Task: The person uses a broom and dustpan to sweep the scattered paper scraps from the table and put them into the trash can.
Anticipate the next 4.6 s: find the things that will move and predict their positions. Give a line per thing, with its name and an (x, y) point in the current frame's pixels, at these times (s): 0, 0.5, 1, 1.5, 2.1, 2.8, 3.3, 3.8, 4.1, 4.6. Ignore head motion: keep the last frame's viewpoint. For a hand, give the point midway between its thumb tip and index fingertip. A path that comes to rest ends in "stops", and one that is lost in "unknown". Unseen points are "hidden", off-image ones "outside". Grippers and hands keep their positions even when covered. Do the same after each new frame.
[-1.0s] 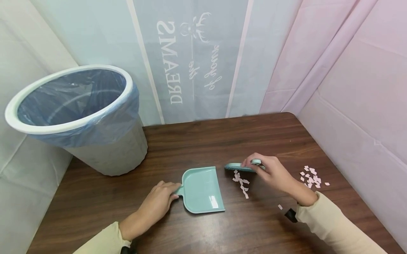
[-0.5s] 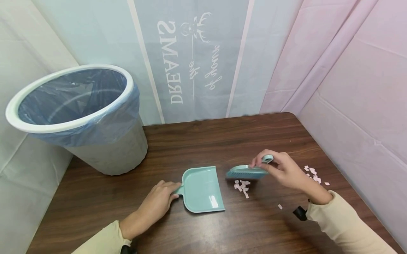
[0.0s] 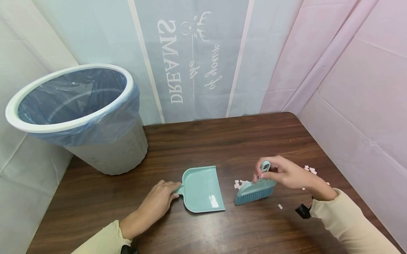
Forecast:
teal hand brush: (256, 190) (252, 178) (262, 164) (261, 162) (240, 174) (225, 183) (221, 180) (226, 182) (231, 180) (251, 177)
pile of pink paper scraps: (240, 184) (233, 178) (241, 181) (241, 181) (234, 184) (214, 184) (203, 185) stops
right hand: (264, 179) (263, 166) (272, 150) (263, 160) (242, 164) (229, 165) (230, 162) (234, 163) (235, 162) (260, 159)

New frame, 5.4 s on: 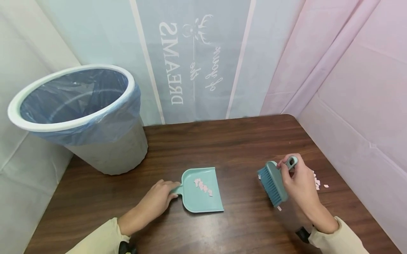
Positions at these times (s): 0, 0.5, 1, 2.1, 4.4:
teal plastic dustpan: (200, 190) (199, 187) (193, 173) (162, 126) hidden
pile of pink paper scraps: (203, 186) (203, 184) (198, 170) (170, 121) hidden
left hand: (181, 192) (180, 188) (172, 174) (126, 129) unknown

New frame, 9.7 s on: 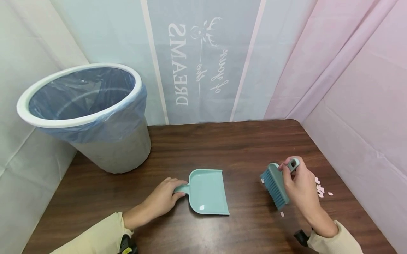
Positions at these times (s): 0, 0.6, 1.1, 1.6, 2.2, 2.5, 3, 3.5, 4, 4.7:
teal hand brush: (277, 185) (281, 183) (299, 174) (320, 174) (326, 172) (321, 175) (306, 179) (290, 183) (307, 178) (291, 193)
pile of pink paper scraps: (320, 188) (320, 188) (320, 188) (320, 188) (320, 188) (312, 187) (303, 189) (279, 195) stops
right hand: (290, 167) (298, 166) (316, 156) (337, 157) (341, 163) (335, 164) (317, 168) (308, 166) (324, 161) (301, 172)

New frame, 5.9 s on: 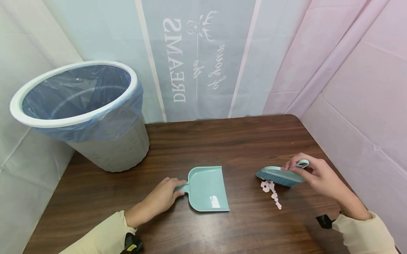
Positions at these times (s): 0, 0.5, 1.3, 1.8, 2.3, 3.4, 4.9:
teal hand brush: (281, 176) (288, 195) (280, 185) (285, 172) (293, 169) (264, 170) (232, 181)
pile of pink paper scraps: (270, 190) (267, 187) (262, 188) (266, 181) (266, 181) (259, 181) (222, 183)
right hand: (298, 171) (306, 182) (296, 174) (303, 157) (303, 157) (269, 167) (238, 165)

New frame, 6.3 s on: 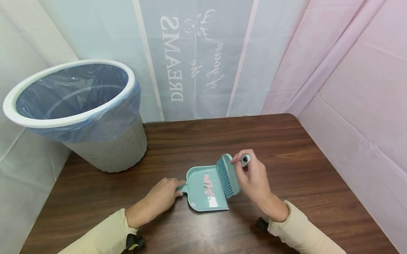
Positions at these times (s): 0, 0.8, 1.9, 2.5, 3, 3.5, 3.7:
teal plastic dustpan: (205, 188) (205, 188) (203, 186) (197, 176) (189, 161) (175, 139) (171, 133)
teal hand brush: (229, 175) (240, 179) (262, 177) stops
pile of pink paper scraps: (208, 186) (208, 186) (207, 184) (201, 174) (194, 158) (180, 136) (177, 130)
left hand: (186, 191) (186, 191) (185, 188) (177, 179) (165, 163) (143, 142) (136, 135)
right hand: (241, 160) (249, 161) (275, 158) stops

